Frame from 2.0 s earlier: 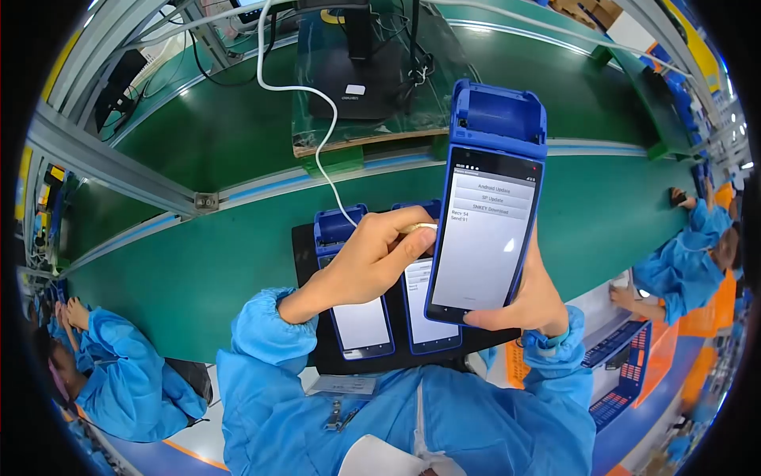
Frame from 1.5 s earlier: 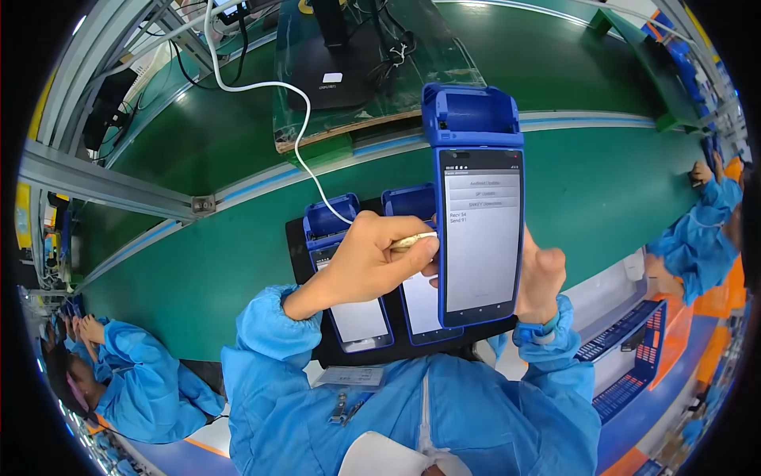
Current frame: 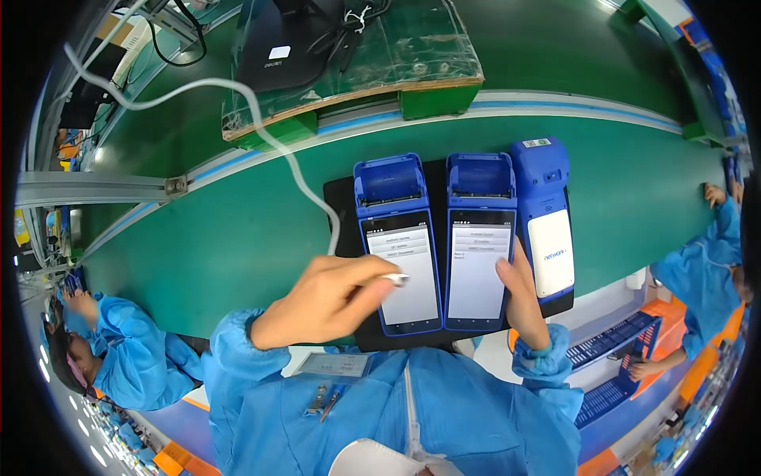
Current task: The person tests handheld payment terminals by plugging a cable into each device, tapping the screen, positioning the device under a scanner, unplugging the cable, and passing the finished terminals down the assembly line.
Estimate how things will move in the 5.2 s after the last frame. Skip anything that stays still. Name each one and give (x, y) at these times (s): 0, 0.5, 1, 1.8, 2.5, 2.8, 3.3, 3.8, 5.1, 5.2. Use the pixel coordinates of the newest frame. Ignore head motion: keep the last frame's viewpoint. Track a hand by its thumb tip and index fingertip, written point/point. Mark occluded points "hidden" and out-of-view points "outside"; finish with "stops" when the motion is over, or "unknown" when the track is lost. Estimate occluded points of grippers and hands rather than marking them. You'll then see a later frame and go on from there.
white cable: (256, 117) (278, 107) (250, 98) (185, 94) (182, 99) (173, 105) (162, 109) (184, 91) (287, 112) (286, 116)
blue payment terminal: (479, 244) (483, 251) (450, 237) (273, 127) (288, 122) (284, 122) (273, 123) (338, 220) (476, 224) (477, 225)
left hand: (387, 276)/(396, 270) (420, 322)/(428, 307) (361, 306)/(348, 303) (254, 102)/(219, 74) (256, 104)/(220, 73) (258, 104)/(202, 66) (232, 108)/(197, 70) (218, 165)/(359, 149) (352, 272)/(361, 284) (354, 275)/(361, 285)
right hand: (501, 260)/(502, 220) (551, 261)/(484, 221) (495, 338)/(495, 216) (277, 185)/(243, 174) (320, 141)/(248, 163) (311, 151)/(241, 167) (264, 195)/(239, 181) (317, 406)/(302, 267) (449, 288)/(477, 254) (414, 309)/(465, 265)

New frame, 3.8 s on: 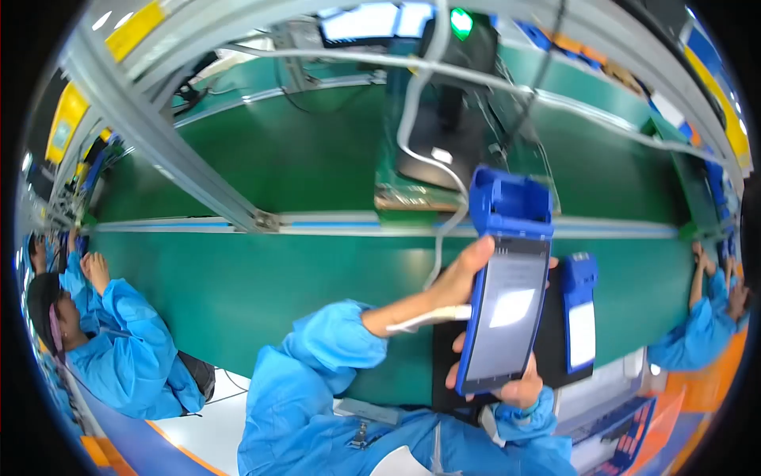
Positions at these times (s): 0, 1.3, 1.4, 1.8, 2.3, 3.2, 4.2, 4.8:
white cable: (434, 164) (428, 202) (426, 205) (425, 211) (432, 219) (412, 230) (361, 173) (359, 167)
blue payment terminal: (505, 286) (539, 308) stops
blue payment terminal: (473, 346) (473, 346) (473, 346) (487, 313) (488, 312) (469, 311) (456, 222) (450, 223)
left hand: (487, 233)/(539, 247) (459, 334)/(458, 345) (460, 336)/(458, 346) (459, 340)/(455, 349) (458, 352)/(450, 362) (457, 338)/(438, 352) (445, 302)/(435, 272) (444, 297)/(429, 284)
right hand: (512, 390)/(478, 313) (524, 349)/(547, 323) (500, 363)/(537, 332) (462, 372)/(525, 331) (465, 368)/(516, 329) (459, 369)/(510, 329) (513, 281)/(461, 245) (516, 278)/(458, 242)

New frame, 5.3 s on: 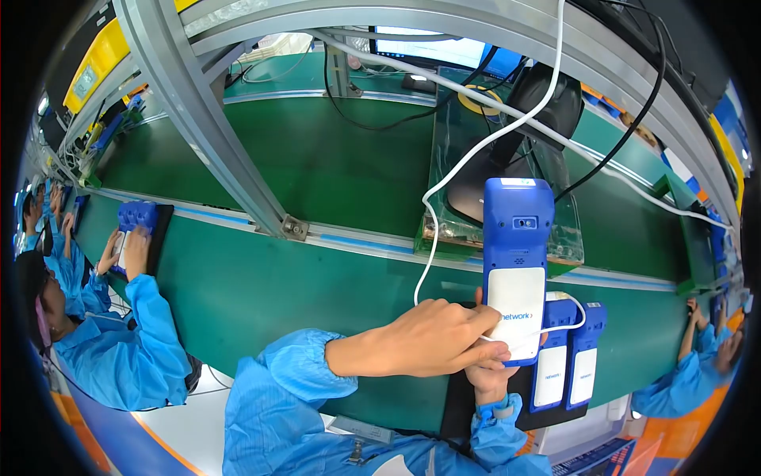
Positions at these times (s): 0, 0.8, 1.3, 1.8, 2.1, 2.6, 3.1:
white cable: (427, 198) (469, 216) (456, 248) (455, 244) (430, 213) (549, 243) (577, 221)
blue payment terminal: (584, 356) (584, 356) (584, 356) (584, 356) (591, 352) (663, 345) (670, 348)
blue payment terminal: (553, 353) (553, 353) (553, 353) (553, 353) (558, 350) (647, 343) (657, 349)
blue payment terminal: (516, 271) (515, 351) (511, 345) (514, 343) (545, 348) (629, 347) (643, 350)
black foam mat: (521, 376) (521, 376) (521, 376) (521, 376) (515, 365) (618, 359) (642, 359)
left hand: (501, 352)/(480, 332) (497, 369)/(487, 382) (485, 363)/(474, 375) (479, 367)/(470, 376) (457, 381)/(456, 345) (582, 374)/(586, 347) (603, 370)/(599, 356)
right hand: (550, 330)/(500, 287) (501, 398)/(528, 357) (504, 402)/(513, 358) (538, 379)/(502, 361) (506, 398)/(522, 374) (570, 405)/(583, 391) (548, 398)/(555, 393)

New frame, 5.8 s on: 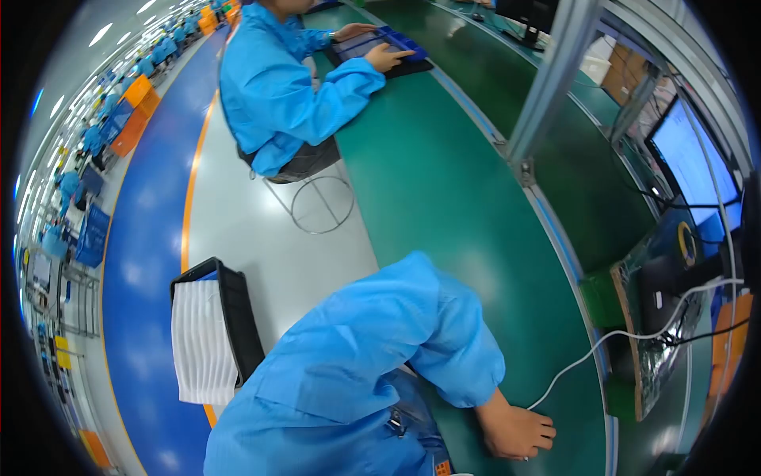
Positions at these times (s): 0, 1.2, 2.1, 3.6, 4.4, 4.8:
white cable: (642, 336) (642, 336) (634, 370) (629, 296) (647, 299) (654, 298)
black foam mat: (386, 57) (386, 57) (423, 150) (516, 414) stops
blue payment terminal: (386, 54) (386, 54) (431, 153) (578, 465) (610, 443) (621, 394)
blue payment terminal: (375, 45) (375, 45) (416, 121) (527, 441) stops
blue payment terminal: (364, 39) (364, 39) (405, 95) (527, 400) stops
left hand: (516, 461)/(521, 450) (524, 457)/(531, 446) outside (578, 464)/(580, 458) (578, 440)/(581, 429) (617, 401)/(611, 383)
right hand: outside (565, 419)/(568, 417) (419, 173)/(416, 190) outside/(602, 460) (584, 461)/(626, 450) (617, 423)/(650, 394)

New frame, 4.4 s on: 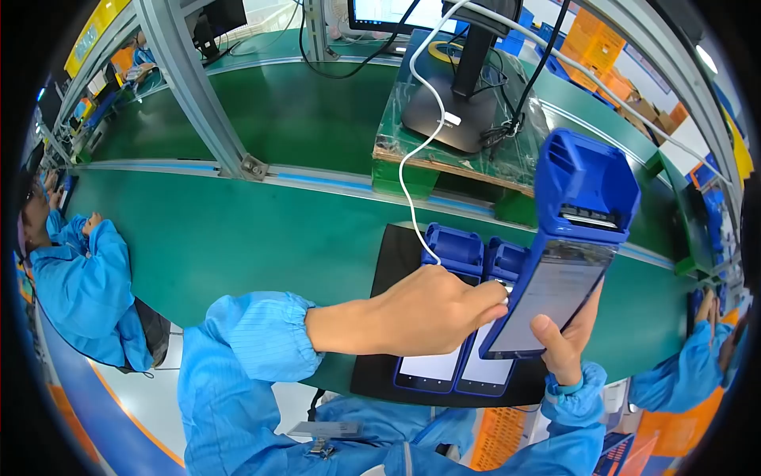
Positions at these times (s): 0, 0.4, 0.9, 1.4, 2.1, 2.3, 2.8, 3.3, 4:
white cable: (434, 133) (444, 123) (414, 101) (421, 104) (421, 98) (419, 95) (424, 101) (422, 103) (432, 174)
blue payment terminal: (561, 252) (520, 213) (472, 166) (480, 164) (485, 155) (488, 152) (489, 163) (496, 168) (517, 206)
left hand: (498, 316)/(489, 305) (481, 256)/(463, 241) (510, 128)/(438, 87) (498, 148)/(425, 94) (501, 154)/(437, 80) (501, 154)/(435, 74) (498, 158)/(438, 84) (501, 163)/(441, 88) (511, 130)/(569, 152)
right hand: (538, 317)/(578, 252) (517, 264)/(530, 195) (497, 228)/(439, 203) (533, 210)/(458, 193) (540, 206)/(464, 193) (542, 213)/(464, 194) (542, 221)/(466, 201) (548, 225)/(469, 208) (553, 330)/(508, 237)

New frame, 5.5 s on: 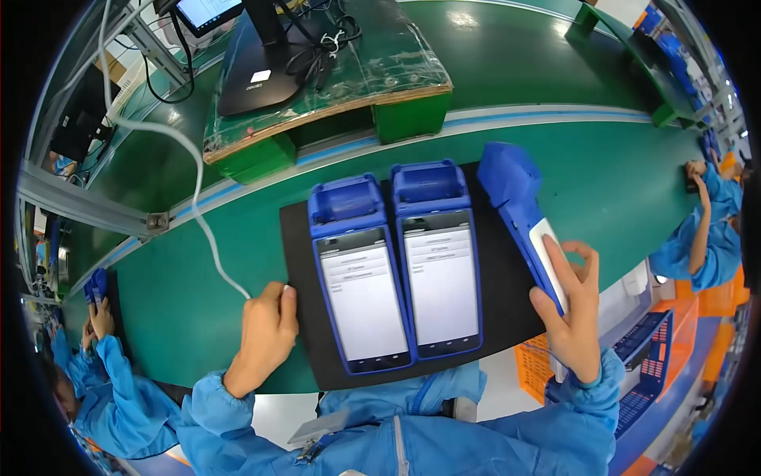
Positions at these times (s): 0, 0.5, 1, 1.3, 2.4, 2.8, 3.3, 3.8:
white cable: (194, 155) (226, 145) (263, 157) (273, 145) (190, 102) (188, 105) (177, 110) (162, 116)
blue payment terminal: (529, 226) (510, 247) stops
blue payment terminal: (439, 262) (482, 250) (479, 252) (470, 245) (270, 142) (276, 141) (274, 136) (266, 138)
left hand: (290, 291)/(289, 307) (334, 291)/(337, 290) (442, 311)/(442, 311) (426, 323)/(416, 319) (287, 110)/(230, 94) (283, 117)/(218, 103) (267, 122)/(214, 101) (259, 131)/(202, 104)
right hand: (533, 299)/(542, 247) (505, 267)/(511, 223) (553, 256)/(504, 214) (557, 335)/(522, 215) (337, 141)/(265, 182) (337, 140)/(264, 178) (336, 138)/(262, 177) (347, 153)/(261, 183)

